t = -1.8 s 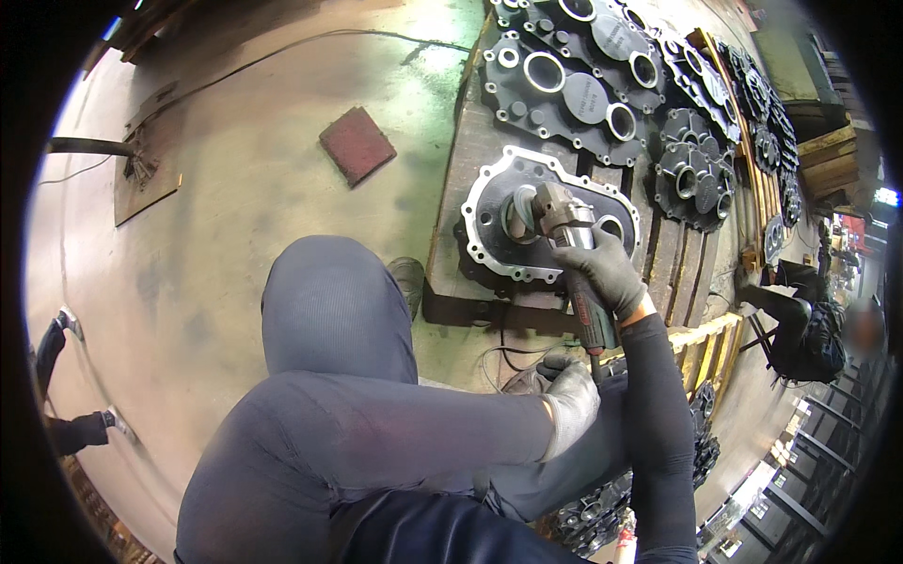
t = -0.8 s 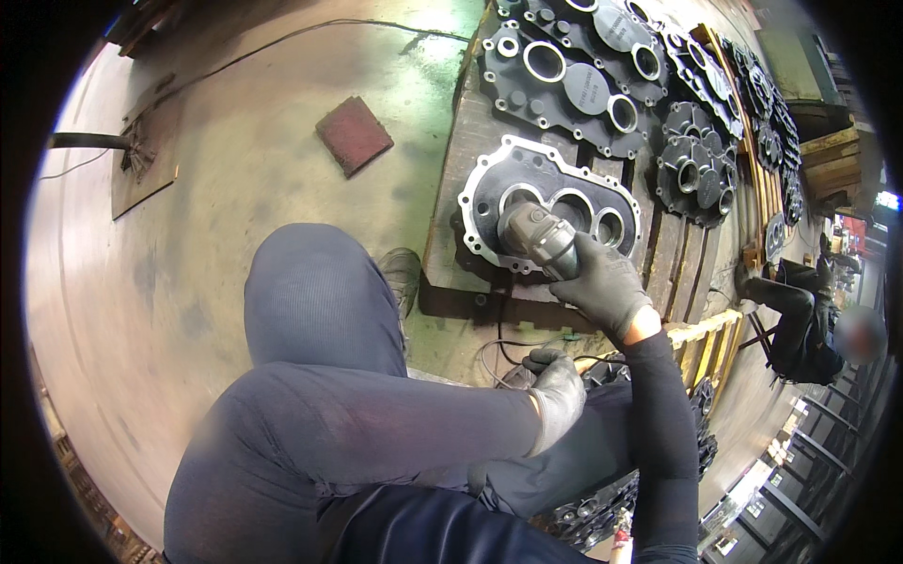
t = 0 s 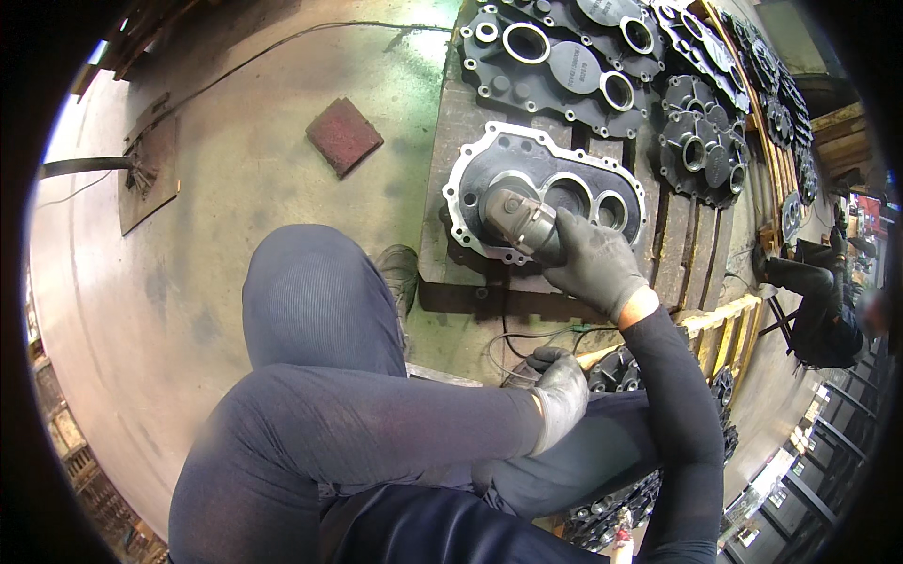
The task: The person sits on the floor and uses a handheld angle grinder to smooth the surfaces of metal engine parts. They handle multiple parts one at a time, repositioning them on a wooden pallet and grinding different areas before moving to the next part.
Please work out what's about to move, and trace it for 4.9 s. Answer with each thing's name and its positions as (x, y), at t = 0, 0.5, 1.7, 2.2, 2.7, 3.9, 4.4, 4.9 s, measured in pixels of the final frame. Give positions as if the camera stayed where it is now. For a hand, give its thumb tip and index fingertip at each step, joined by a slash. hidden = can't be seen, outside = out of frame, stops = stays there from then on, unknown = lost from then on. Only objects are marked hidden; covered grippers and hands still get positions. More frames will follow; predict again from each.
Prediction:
angle grinder: (557, 244) (598, 248) (625, 267) (636, 265) (644, 275) (641, 264) (642, 310) (676, 341)
left hand: (536, 407)/(543, 385) (537, 408)/(540, 389) (532, 403)/(536, 396) (530, 391)/(531, 388) (528, 395)/(532, 388) (529, 399)/(533, 387) (592, 412)/(594, 397) outside
right hand: (553, 265)/(563, 221) (602, 269)/(603, 216) (624, 284)/(629, 240) (634, 278)/(644, 241) (636, 285)/(644, 250) (632, 262)/(643, 248) (633, 296)/(635, 283) (680, 325)/(675, 316)

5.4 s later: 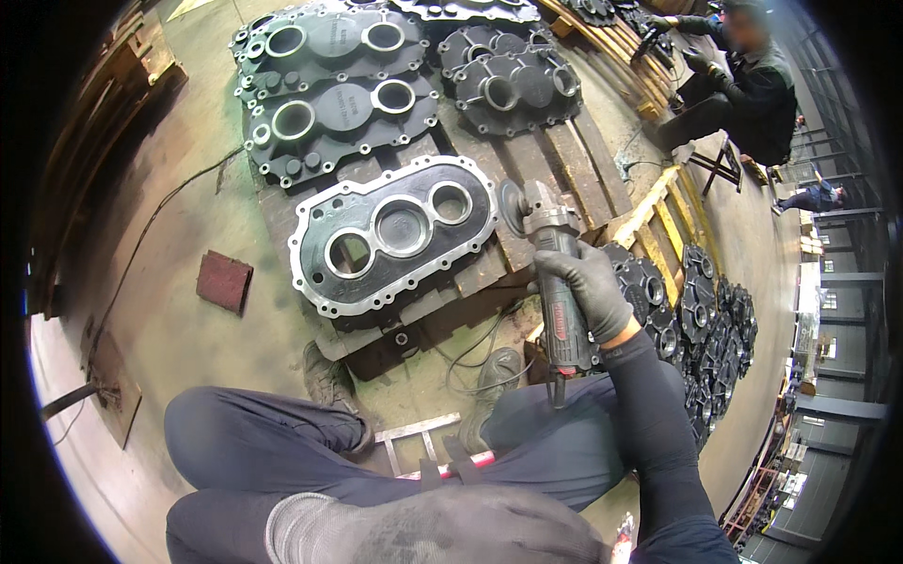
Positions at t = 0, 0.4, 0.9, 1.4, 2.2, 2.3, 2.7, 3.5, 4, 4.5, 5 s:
angle grinder: (557, 275) (565, 270) (550, 285) (541, 265) (504, 210) (497, 206) (474, 205) (418, 217) (392, 220) (375, 248) (372, 291)
cigarette: (622, 541) (411, 385) (231, 162) (246, 154) hidden hidden hidden hidden hidden hidden hidden
left hand: outside (148, 139)/(168, 95) (207, 174)/(202, 157) (241, 163)/(230, 147) (254, 169)/(242, 161) (254, 169)/(243, 163) (254, 168)/(242, 154) (251, 162)/(245, 154) (237, 171)/(233, 154) (218, 189)/(222, 196) (225, 187)/(230, 191)
right hand: (544, 255)/(543, 251) (545, 249)/(547, 247) (533, 270)/(538, 259) (519, 256)/(538, 243) (484, 212)/(510, 196) (476, 208)/(503, 191) (451, 212)/(478, 186) (399, 231)/(424, 200) (373, 234)/(394, 202) (356, 266)/(375, 228) (354, 311)/(369, 270)

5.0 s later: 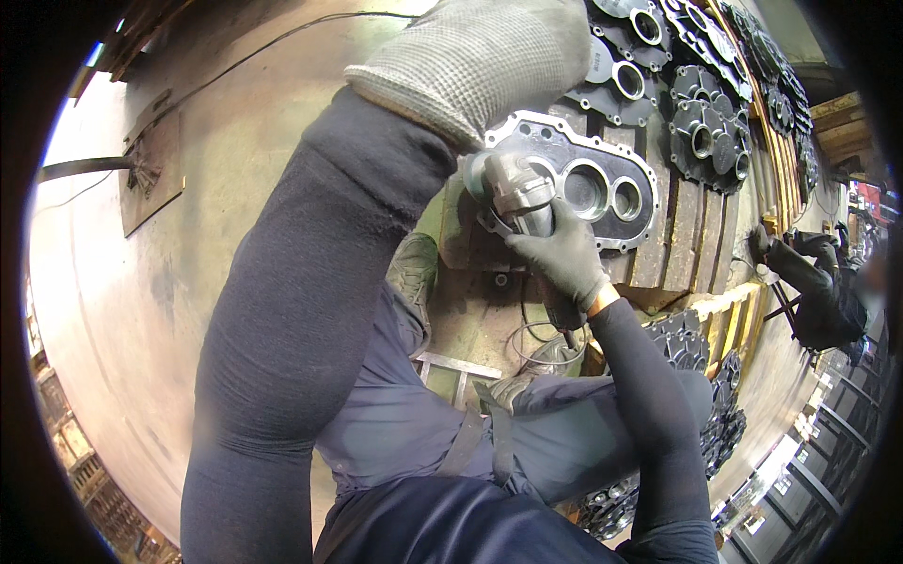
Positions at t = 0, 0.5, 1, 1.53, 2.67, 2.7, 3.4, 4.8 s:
angle grinder: (538, 231) (535, 279) (554, 303) (587, 307) (641, 298) (642, 295) (651, 259) (671, 313)
cigarette: hidden hidden hidden hidden hidden hidden (628, 104) (617, 64)
left hand: (546, 56)/(531, 60) (576, 56)/(558, 60) (628, 78)/(594, 70) (684, 121)/(645, 98) (649, 120)/(624, 91) (650, 121)/(624, 92) (644, 118)/(618, 89) (628, 78)/(606, 46)
right hand: (514, 239)/(540, 210) (514, 295)/(535, 253) (538, 315)/(557, 282) (574, 316)/(592, 288) (631, 295)/(648, 284) (631, 293)/(649, 282) (642, 248)/(660, 246) (672, 288)/(675, 288)

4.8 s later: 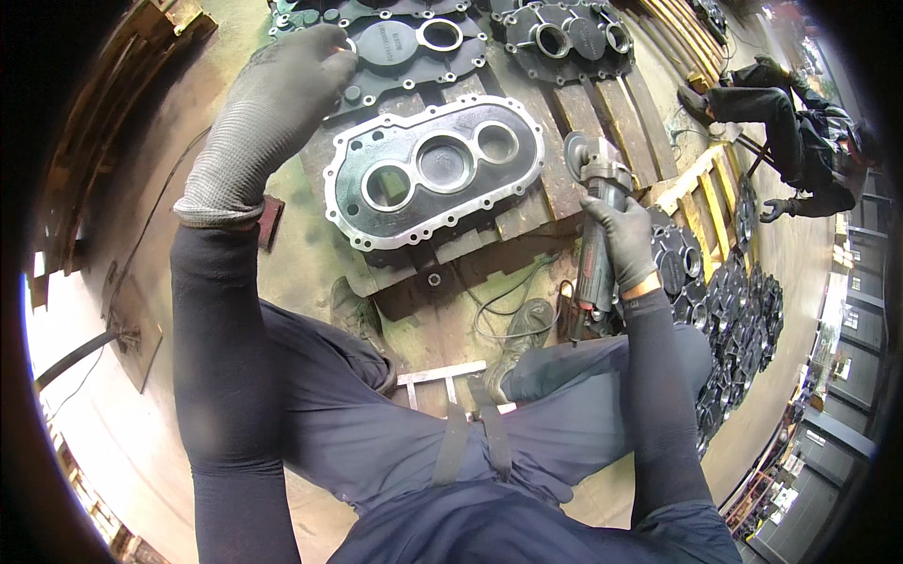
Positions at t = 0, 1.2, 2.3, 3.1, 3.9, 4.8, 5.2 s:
angle grinder: (604, 226) (579, 171) (555, 126) (503, 119) (462, 136) (456, 142) (450, 150)
cigarette: (346, 49) (356, 67) hidden hidden hidden hidden hidden
left hand: (351, 56)/(337, 40) (367, 74)/(349, 52) (357, 72)/(344, 64) (328, 62)/(319, 56) (273, 68)/(273, 74) (242, 83)/(247, 81) (248, 82)/(254, 75)
right hand: (587, 201)/(596, 198) (561, 140)/(560, 148) (527, 109)/(535, 109) (465, 112)/(479, 112) (405, 128)/(423, 119) (384, 143)/(398, 113) (381, 161)/(389, 122)

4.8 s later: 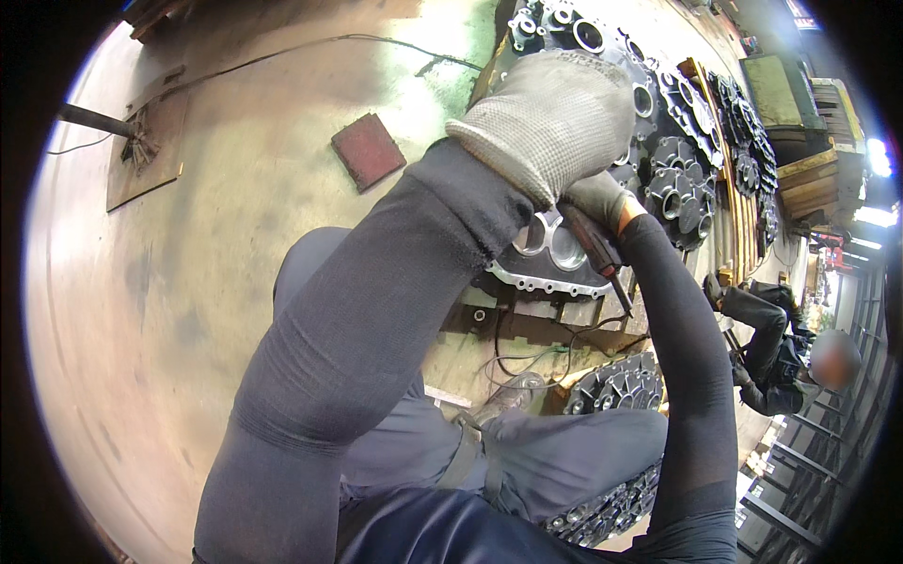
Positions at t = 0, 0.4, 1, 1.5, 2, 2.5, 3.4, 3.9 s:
angle grinder: (584, 234) (581, 239) (536, 250) (531, 293) (551, 325) (580, 333) (620, 338) (642, 316)
left hand: (607, 120)/(587, 107) (602, 119)/(589, 105) (605, 112)/(596, 100) (625, 141)/(590, 122) (622, 142)/(599, 124) (648, 182)/(638, 151) (649, 205)/(640, 176) (659, 216)/(652, 186)
right hand: (540, 196)/(553, 177) (534, 209)/(547, 180) (508, 247)/(533, 220) (530, 314)/(536, 274) (551, 333)/(553, 297) (577, 343)/(584, 306) (608, 347)/(623, 316) (636, 313)/(642, 302)

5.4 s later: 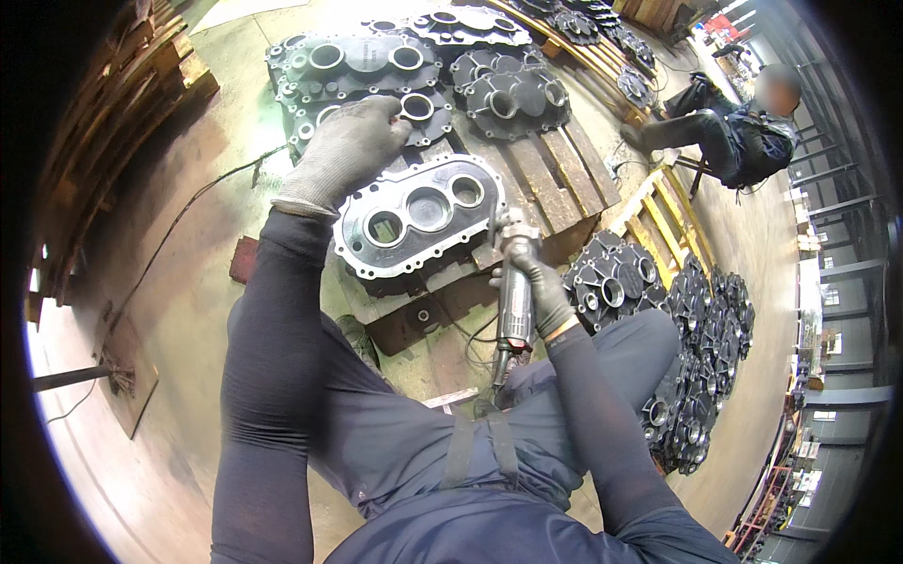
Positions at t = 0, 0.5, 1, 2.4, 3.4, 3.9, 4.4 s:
angle grinder: (516, 282) (632, 219) (625, 229) (620, 221) (594, 222) (606, 228) (632, 243)
black metal engine cover with three bores: (420, 214) (420, 214) (420, 214) (425, 201) (412, 177) (473, 159) (557, 123)
cigarette: (397, 118) (535, 233) (732, 412) (689, 366) stops
left hand: (406, 123)/(395, 107) (546, 253)/(554, 206) (747, 444)/(757, 406) (428, 228)/(428, 208) (417, 172)/(404, 162) (468, 148)/(457, 146) (573, 110)/(564, 107)
right hand: (518, 254)/(510, 259) (664, 191)/(631, 189) (658, 196)/(624, 193) (649, 182)/(617, 185) (616, 182)/(586, 191) (625, 192)/(599, 198) (652, 216)/(621, 224)

